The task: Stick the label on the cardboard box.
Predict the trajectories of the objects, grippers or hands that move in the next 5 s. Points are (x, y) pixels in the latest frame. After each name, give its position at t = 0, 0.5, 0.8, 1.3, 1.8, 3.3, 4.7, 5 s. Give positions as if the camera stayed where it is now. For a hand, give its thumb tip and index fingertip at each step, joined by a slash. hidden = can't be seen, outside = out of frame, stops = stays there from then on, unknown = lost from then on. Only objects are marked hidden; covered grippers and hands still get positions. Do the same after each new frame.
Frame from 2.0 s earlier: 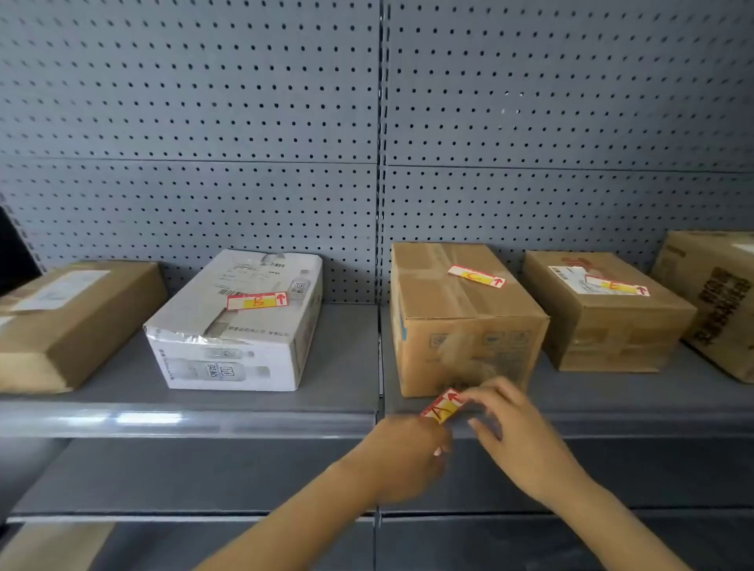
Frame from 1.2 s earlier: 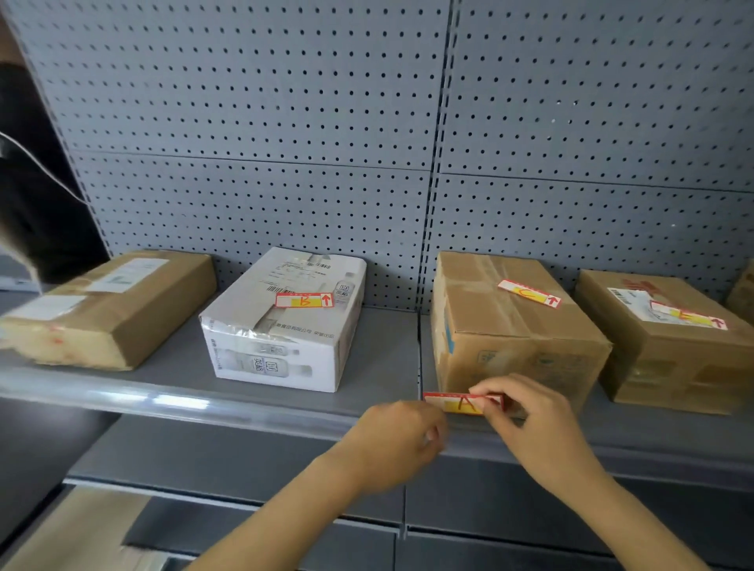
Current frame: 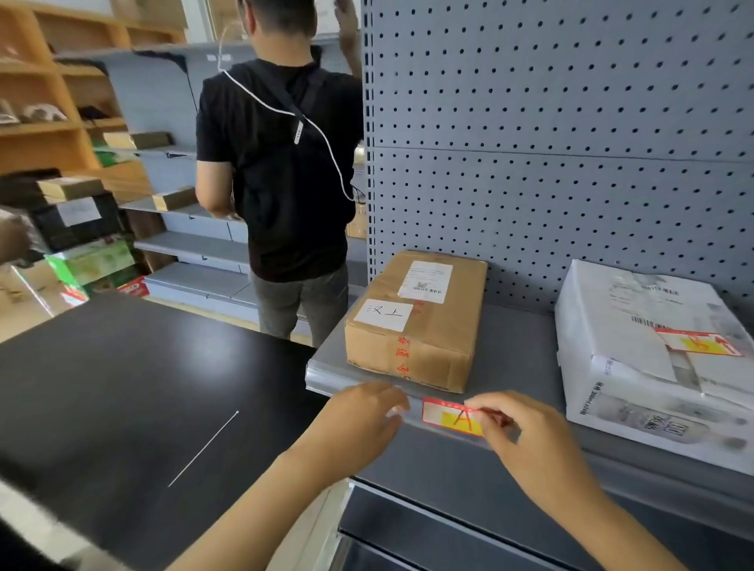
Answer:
red and yellow label marked A: (457, 417) (426, 398) (417, 396) (412, 399) (411, 403) (389, 399) hidden hidden
left hand: (403, 408)/(414, 397) (361, 411)/(384, 401) (337, 430)/(361, 410) (346, 430)/(368, 412) (330, 434)/(355, 403) (360, 400)/(374, 391) (663, 321)/(664, 317) (650, 322)/(655, 320)
right hand: (477, 421)/(466, 414) (439, 397)/(430, 390) (425, 395)/(418, 389) (417, 399)/(411, 391) (419, 402)/(411, 394) (402, 393)/(395, 384) (698, 336)/(678, 315) (706, 329)/(708, 317)

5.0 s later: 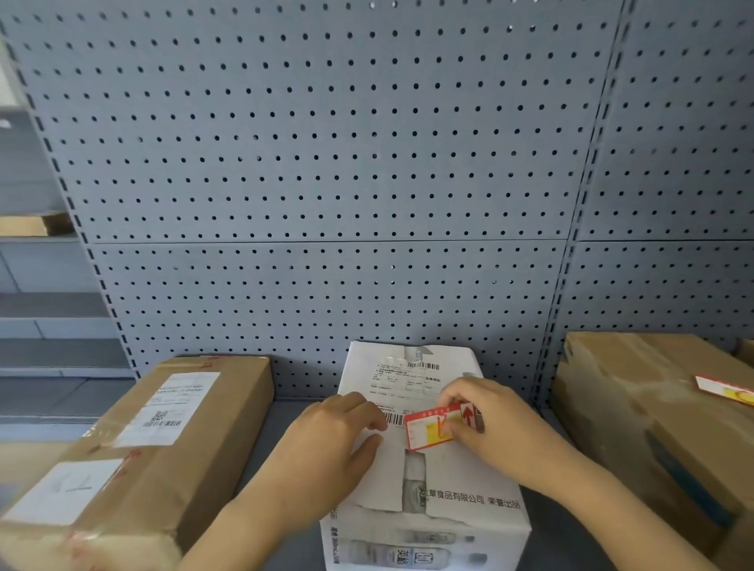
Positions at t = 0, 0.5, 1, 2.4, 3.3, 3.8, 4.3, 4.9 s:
red and yellow label marked B: (438, 425) (488, 561) outside outside outside outside stops
red and yellow label marked C: (726, 391) (726, 391) (726, 391) (726, 391) (726, 391) (726, 391) (726, 391) (751, 394)
left hand: (377, 436)/(387, 428) (365, 523)/(380, 507) outside outside outside outside (733, 546)/(713, 518) (750, 414)/outside
right hand: (441, 423)/(438, 411) (508, 545)/(495, 540) outside outside outside outside outside outside/(752, 372)

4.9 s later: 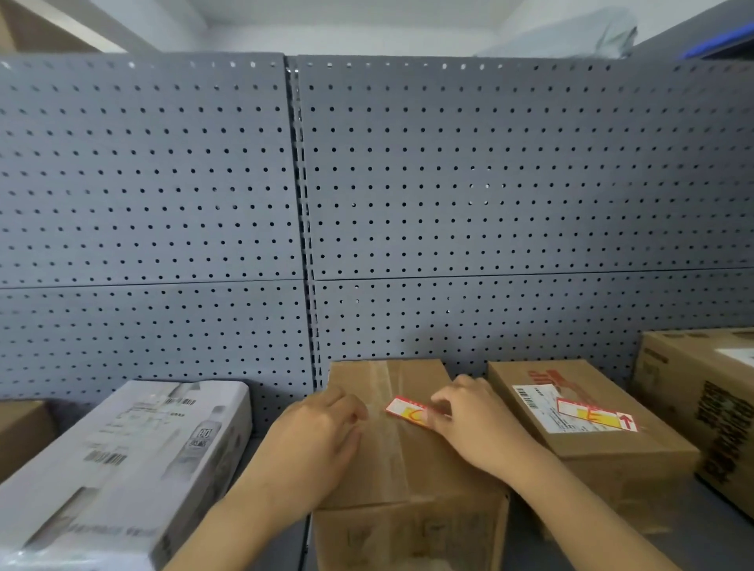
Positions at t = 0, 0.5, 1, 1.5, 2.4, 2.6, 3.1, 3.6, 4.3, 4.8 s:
red and yellow label marked C: (410, 411) (413, 404) (445, 483) outside outside outside outside stops
left hand: (358, 429)/(366, 426) (362, 420)/(367, 422) (356, 480)/(364, 477) outside outside outside outside/(514, 563) (724, 561)/(750, 535) outside outside
right hand: (420, 407)/(429, 391) (425, 396)/(420, 394) (467, 485)/(446, 469) outside outside outside outside outside outside outside

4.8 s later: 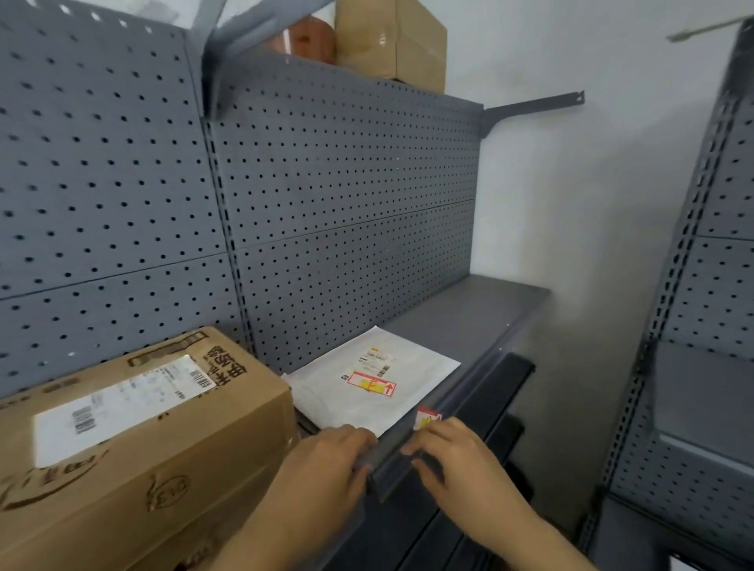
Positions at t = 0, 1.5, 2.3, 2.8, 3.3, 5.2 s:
red and yellow label marked D: (426, 419) (326, 453) outside outside outside outside
left hand: (376, 453)/(388, 431) (290, 507)/(297, 487) unknown
right hand: (415, 462)/(400, 453) (342, 443)/(335, 445) outside outside outside outside

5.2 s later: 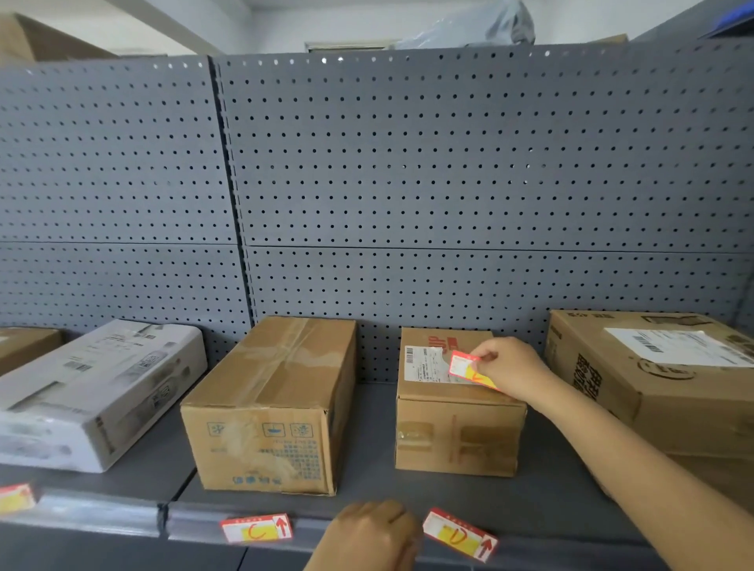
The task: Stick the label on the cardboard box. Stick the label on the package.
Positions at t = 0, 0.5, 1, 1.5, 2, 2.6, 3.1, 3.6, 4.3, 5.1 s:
red and yellow label marked E: (474, 370) (636, 489) outside outside (742, 535) (729, 551) outside (717, 562) stops
right hand: (476, 361)/(468, 355) (644, 477)/(624, 466) outside outside outside outside outside outside outside outside

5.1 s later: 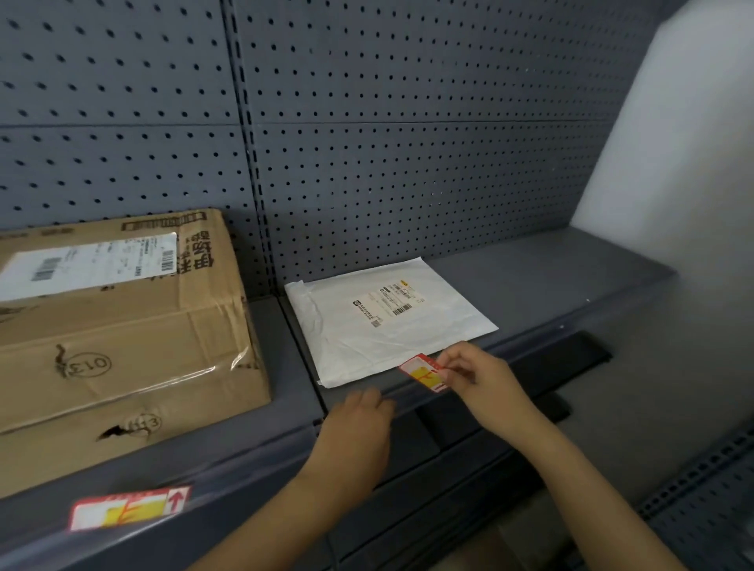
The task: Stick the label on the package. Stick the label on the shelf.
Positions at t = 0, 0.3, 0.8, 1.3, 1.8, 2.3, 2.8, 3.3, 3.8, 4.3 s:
red and yellow label marked E: (130, 509) (130, 509) (130, 509) (130, 509) (130, 509) (130, 509) (130, 509) (161, 496) (163, 507) (157, 512)
red and yellow label marked F: (426, 372) (420, 369) (416, 385) (421, 387) (424, 393) (423, 393) (433, 390) stops
left hand: (369, 466)/(384, 435) (381, 426)/(389, 416) (383, 422)/(397, 392) (394, 410)/(409, 370) (401, 419)/(418, 380) (404, 419)/(415, 378) (310, 450)/(315, 426) (68, 557)/(104, 486) (58, 568)/(97, 515) (52, 570)/(83, 525)
right hand: (441, 373)/(438, 369) (433, 365)/(427, 360) (431, 377)/(425, 375) (445, 385)/(436, 378) (448, 391)/(435, 383) (451, 400)/(436, 385) (342, 434)/(335, 435) (171, 520)/(152, 514) (172, 520)/(158, 508) (192, 535)/(166, 529)

